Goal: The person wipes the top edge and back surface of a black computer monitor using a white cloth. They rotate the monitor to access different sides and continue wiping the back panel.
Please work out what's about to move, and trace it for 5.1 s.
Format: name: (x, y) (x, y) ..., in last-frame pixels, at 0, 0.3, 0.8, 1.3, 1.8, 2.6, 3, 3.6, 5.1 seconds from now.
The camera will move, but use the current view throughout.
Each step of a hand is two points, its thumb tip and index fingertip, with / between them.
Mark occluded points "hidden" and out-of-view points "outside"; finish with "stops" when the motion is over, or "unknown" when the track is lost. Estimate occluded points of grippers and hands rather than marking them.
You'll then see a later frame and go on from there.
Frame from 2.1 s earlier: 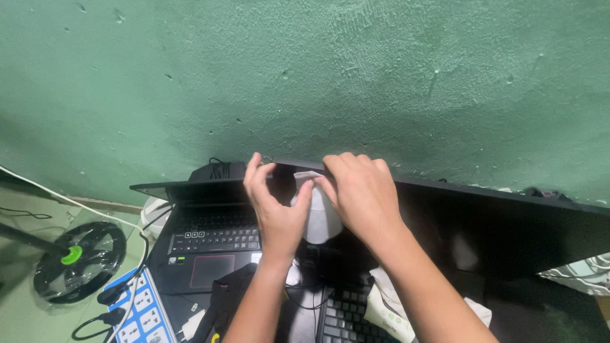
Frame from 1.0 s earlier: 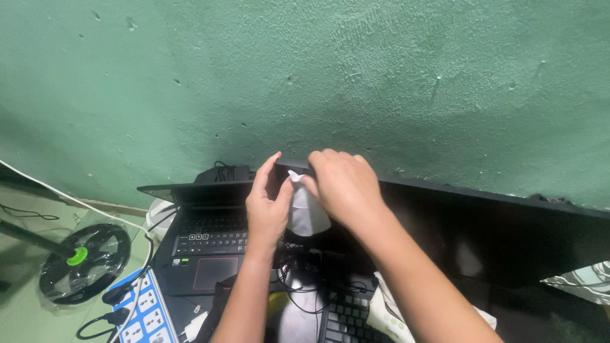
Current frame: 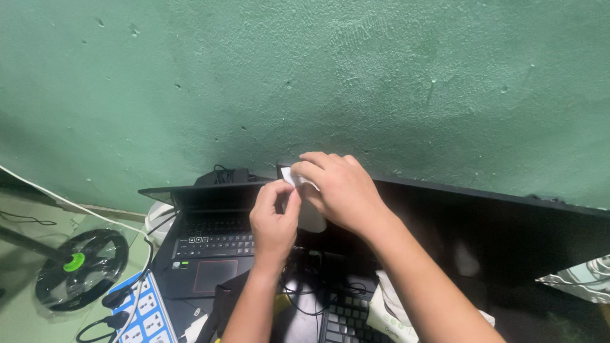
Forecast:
white cloth: (305, 200) (297, 218) (306, 222) (309, 208) (292, 198) (298, 207) (296, 205) (292, 203) (304, 214)
left hand: (297, 191)/(291, 186) (292, 196)/(284, 183) (286, 191)/(291, 190) (290, 193)/(292, 189) (288, 176)/(267, 147) (293, 181)/(281, 155) (290, 183)/(283, 161) (281, 177)/(283, 160) (285, 188)/(289, 174)
right hand: (304, 191)/(296, 171) (305, 192)/(311, 185) (307, 186)/(316, 186) (337, 173)/(327, 153) (300, 174)/(305, 170) (312, 181)/(301, 166) (298, 182)/(304, 171) (295, 176)/(306, 174) (310, 190)/(315, 178)

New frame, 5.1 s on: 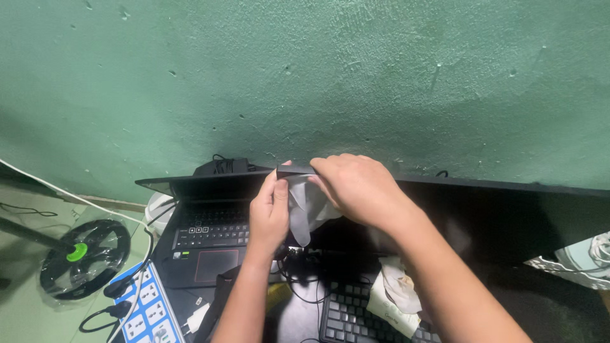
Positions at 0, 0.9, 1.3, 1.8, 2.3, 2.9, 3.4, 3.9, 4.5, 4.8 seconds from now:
white cloth: (305, 206) (305, 211) (304, 207) (303, 202) (300, 200) (298, 201) (305, 207) (311, 204) (313, 205) (329, 209)
left hand: (285, 180)/(289, 165) (291, 190)/(287, 167) (285, 179)/(285, 166) (283, 172)/(285, 173) (280, 172)/(285, 162) (284, 182)/(288, 162) (295, 189)/(288, 170) (295, 182)/(291, 168) (307, 186)/(291, 165) (318, 183)/(304, 154)
right hand: (311, 182)/(316, 169) (305, 188)/(307, 168) (302, 186)/(312, 173) (295, 179)/(307, 171) (305, 179)/(305, 165) (304, 177)/(310, 168) (311, 185)/(311, 167) (315, 179)/(318, 166) (325, 187)/(323, 165) (332, 186)/(323, 162)

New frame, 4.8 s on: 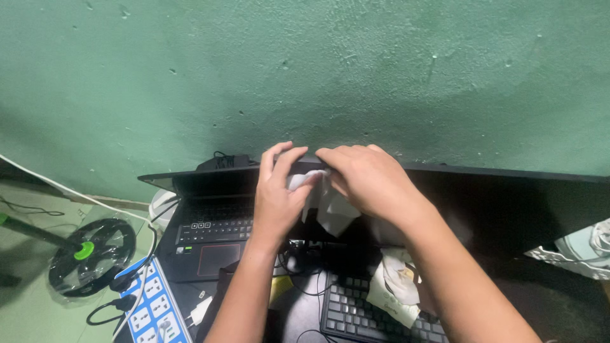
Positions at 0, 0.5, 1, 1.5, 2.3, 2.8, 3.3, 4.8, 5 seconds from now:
left hand: (316, 177)/(303, 149) (312, 179)/(307, 153) (310, 178)/(306, 153) (310, 181)/(305, 154) (316, 179)/(308, 157) stops
right hand: (330, 180)/(321, 156) (330, 177)/(321, 158) (334, 182)/(325, 158) (328, 181)/(330, 163) (335, 177)/(340, 167) (340, 177)/(346, 168) (338, 185)/(346, 167) (349, 185)/(358, 169) (344, 173)/(354, 167)

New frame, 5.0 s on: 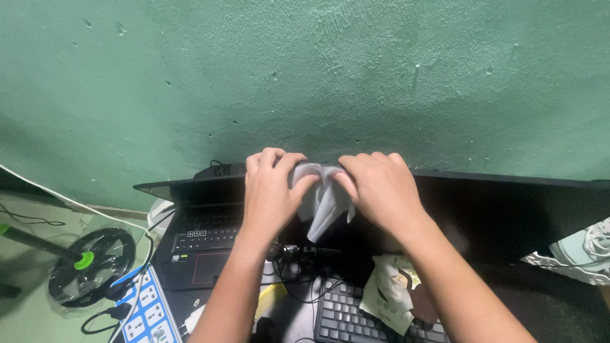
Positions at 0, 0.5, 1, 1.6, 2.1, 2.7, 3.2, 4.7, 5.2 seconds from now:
white cloth: (325, 198) (337, 204) (340, 203) (342, 198) (350, 206) (351, 200) (351, 207) (353, 208) (360, 209)
left hand: (315, 181)/(302, 159) (323, 184)/(309, 161) (327, 189)/(313, 166) (331, 178)/(322, 156) (336, 186)/(324, 161) (334, 176)/(331, 159) (335, 186)/(329, 165) (345, 191)/(333, 173) (350, 183)/(341, 168)
right hand: (334, 176)/(345, 171) (343, 183)/(342, 165) (345, 188)/(356, 172) (357, 180)/(354, 158) (357, 186)/(359, 164) (364, 181)/(356, 160) (359, 188)/(366, 168) (364, 189)/(369, 174) (373, 184)/(374, 164)

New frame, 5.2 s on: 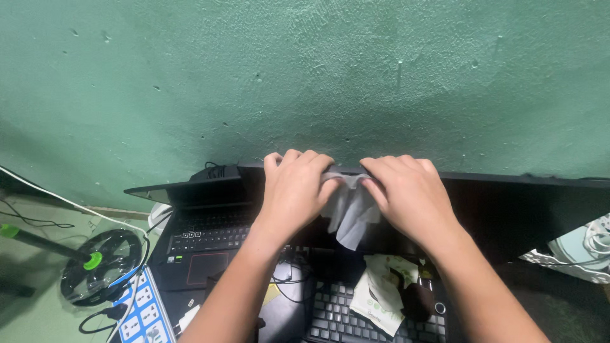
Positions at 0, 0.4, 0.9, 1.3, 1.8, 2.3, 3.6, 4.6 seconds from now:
white cloth: (350, 207) (353, 205) (358, 215) (363, 211) (364, 208) (370, 202) (385, 212) (390, 211)
left hand: (340, 180)/(330, 166) (339, 180)/(334, 165) (346, 187)/(332, 172) (350, 186)/(335, 170) (354, 190)/(337, 169) (358, 183)/(340, 171) (369, 190)/(352, 172) (371, 195)/(357, 176)
right hand: (363, 182)/(363, 161) (365, 184)/(363, 161) (375, 193)/(373, 163) (382, 192)/(381, 163) (374, 192)/(384, 168) (390, 186)/(387, 161) (403, 194)/(409, 171) (413, 196)/(415, 169)

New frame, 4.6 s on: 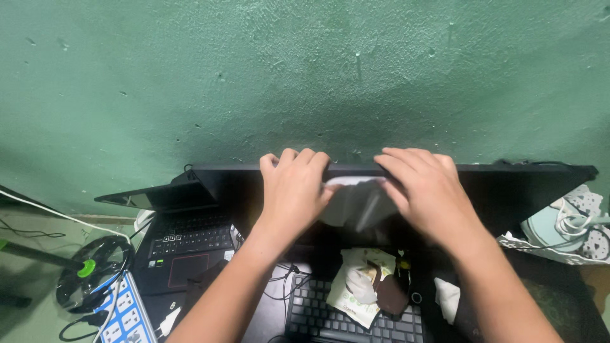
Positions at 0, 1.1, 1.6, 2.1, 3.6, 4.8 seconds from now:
white cloth: (358, 201) (373, 201) (374, 205) (371, 203) (404, 204) (422, 207)
left hand: (340, 186)/(325, 168) (354, 181)/(336, 168) (348, 185)/(339, 166) (350, 190)/(337, 170) (383, 188)/(371, 165) (396, 188)/(387, 168)
right hand: (380, 185)/(380, 158) (394, 180)/(388, 158) (396, 188)/(394, 161) (390, 189)/(404, 164) (423, 190)/(418, 162) (441, 187)/(439, 161)

